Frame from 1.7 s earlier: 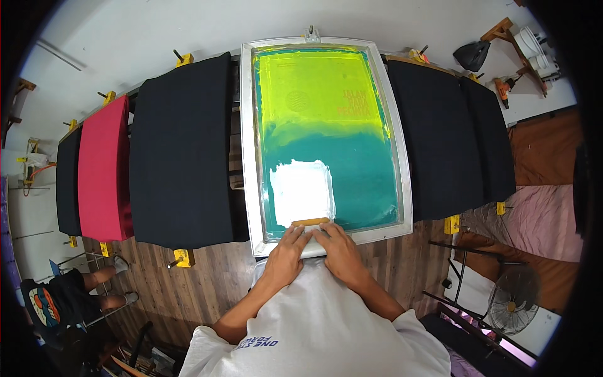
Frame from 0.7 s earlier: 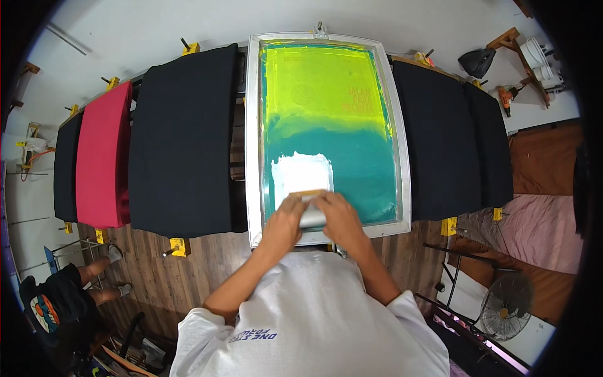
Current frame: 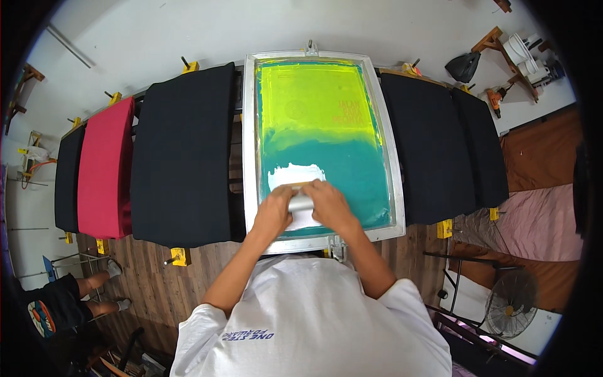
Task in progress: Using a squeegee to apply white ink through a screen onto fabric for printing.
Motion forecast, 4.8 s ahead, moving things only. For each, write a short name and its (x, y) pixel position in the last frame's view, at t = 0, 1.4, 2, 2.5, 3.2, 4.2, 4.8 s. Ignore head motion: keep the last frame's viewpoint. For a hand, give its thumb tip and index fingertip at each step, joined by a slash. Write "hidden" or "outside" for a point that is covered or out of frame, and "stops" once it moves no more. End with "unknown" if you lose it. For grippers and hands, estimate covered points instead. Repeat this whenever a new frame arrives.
squeegee with aluminum handle: (300, 197) (306, 236) (298, 191) (299, 195) (301, 203) (301, 218) (302, 225)
left hand: (285, 211)/(295, 191) (291, 252)/(301, 229) (281, 207)/(294, 183) (282, 214)/(296, 189) (285, 223)/(298, 198) (285, 236)/(299, 210) (287, 244)/(301, 217)
right hand: (318, 205)/(306, 194) (326, 246)/(313, 231) (315, 197)/(302, 183) (318, 205)/(303, 189) (320, 213)/(305, 197) (320, 227)/(305, 210) (320, 234)/(307, 218)

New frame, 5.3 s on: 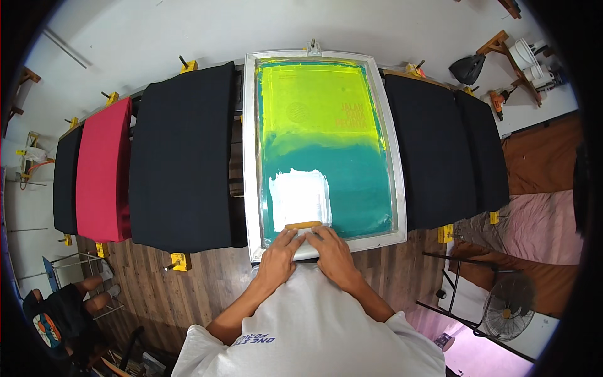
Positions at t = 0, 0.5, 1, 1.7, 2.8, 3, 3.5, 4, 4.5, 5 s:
squeegee with aluminum handle: (304, 240) (306, 246) (300, 187) (299, 199) (299, 184) (303, 211) (301, 193) (307, 237) (306, 196) (309, 224)
left hand: (287, 258)/(303, 232) (290, 263)/(304, 238) (283, 195)/(296, 181) (282, 209)/(297, 192) (282, 190)/(293, 175) (287, 225)/(296, 206) (287, 203)/(299, 186) (290, 246)/(303, 227) (292, 204)/(301, 190) (292, 232)/(302, 218)
right hand: (324, 252)/(309, 233) (324, 254)/(311, 240) (320, 191)/(304, 181) (316, 202)/(305, 194) (317, 187)/(305, 176) (319, 218)/(309, 203) (321, 198)/(309, 187) (326, 241)/(314, 226) (322, 200)/(311, 187) (328, 227)/(313, 216)

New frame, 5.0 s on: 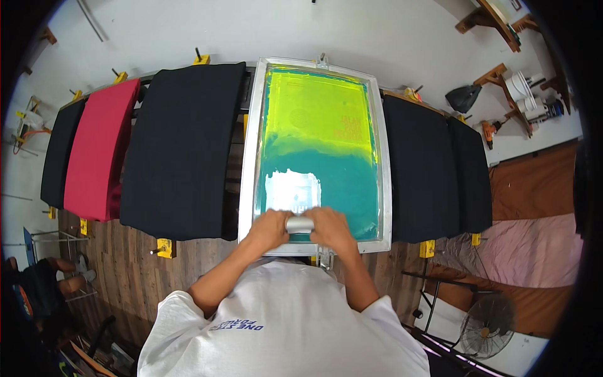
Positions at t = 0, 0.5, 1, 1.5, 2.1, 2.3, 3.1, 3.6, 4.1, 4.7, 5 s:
squeegee with aluminum handle: (300, 224) (298, 210) (297, 201) (298, 215) (300, 204) (299, 198) (299, 233) (302, 238) stops
left hand: (283, 230)/(294, 219) (283, 220)/(294, 204) (281, 209)/(295, 199) (282, 223)/(294, 209) (283, 212)/(293, 205) (284, 203)/(296, 192) (283, 243)/(295, 226) (286, 251)/(297, 234) (283, 252)/(295, 233) stops
right hand: (318, 229)/(304, 218) (314, 219)/(305, 204) (312, 208)/(305, 198) (313, 221)/(306, 208) (315, 212)/(308, 204) (315, 202)/(307, 192) (316, 239)/(310, 219) (332, 263)/(335, 262) (328, 261)/(327, 263) (321, 261)/(324, 266) (320, 261)/(324, 267)

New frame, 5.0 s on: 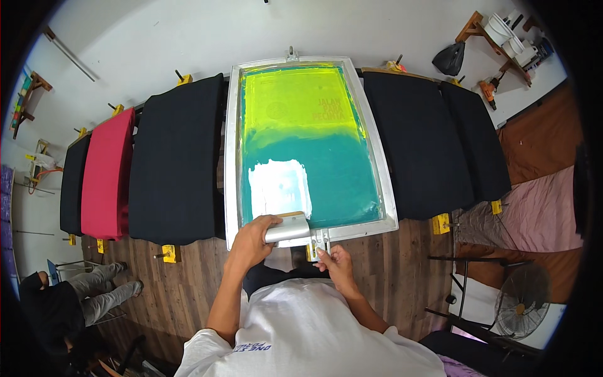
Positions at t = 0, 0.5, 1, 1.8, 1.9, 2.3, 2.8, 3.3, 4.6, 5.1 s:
left hand: (272, 242)/(278, 221) (273, 244)/(279, 223) (272, 248)/(280, 225) (309, 355)/(318, 343) (314, 362)/(322, 351) outside outside outside (280, 262)/(277, 248) (276, 254)/(291, 230)

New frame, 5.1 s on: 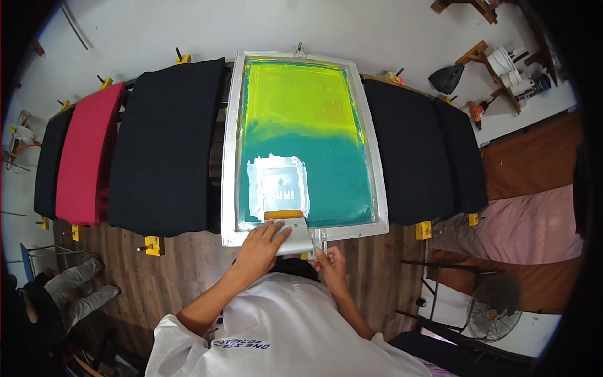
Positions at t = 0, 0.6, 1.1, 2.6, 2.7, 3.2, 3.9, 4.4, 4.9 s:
squeegee with aluminum handle: (287, 233) (293, 224) (290, 205) (279, 177) (278, 175) (283, 218) (282, 229) (277, 170) (282, 188)
left hand: (270, 251)/(289, 227) (278, 237)/(288, 216) (271, 210)/(278, 204) (269, 187)/(278, 174) (266, 183)/(276, 170) (268, 224)/(280, 205) (269, 235)/(280, 215) (263, 171)/(275, 161) (265, 194)/(278, 179)
right hand: (316, 250)/(321, 255) (305, 235)/(309, 218) (304, 209)/(294, 203) (295, 184)/(289, 176) (294, 181)/(286, 172) (300, 219)/(289, 207) (298, 227)/(289, 214) (293, 174)/(286, 163) (297, 192)/(290, 181)

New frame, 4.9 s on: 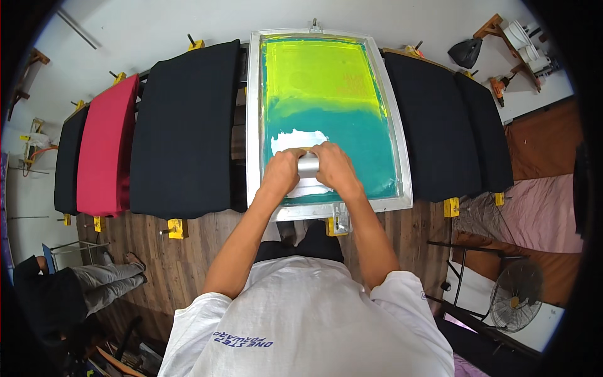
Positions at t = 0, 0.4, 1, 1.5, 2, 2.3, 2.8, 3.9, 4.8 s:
squeegee with aluminum handle: (307, 163) (310, 200) (303, 143) (313, 179) (314, 167) (306, 176) (301, 139) (310, 175) (313, 200)
left hand: (289, 169)/(302, 153) (295, 209)/(307, 189) (290, 151)/(298, 141) (297, 187)/(305, 171) (297, 180)/(302, 171) (293, 185)/(302, 170) (288, 145)/(294, 135) (291, 180)/(305, 169) (296, 203)/(305, 190)
right hand: (322, 166)/(315, 155) (326, 204)/(318, 191) (319, 150)/(311, 142) (327, 186)/(317, 170) (329, 174)/(320, 167) (323, 187)/(314, 168) (318, 145)/(308, 135) (323, 178)/(316, 172) (326, 201)/(318, 187)

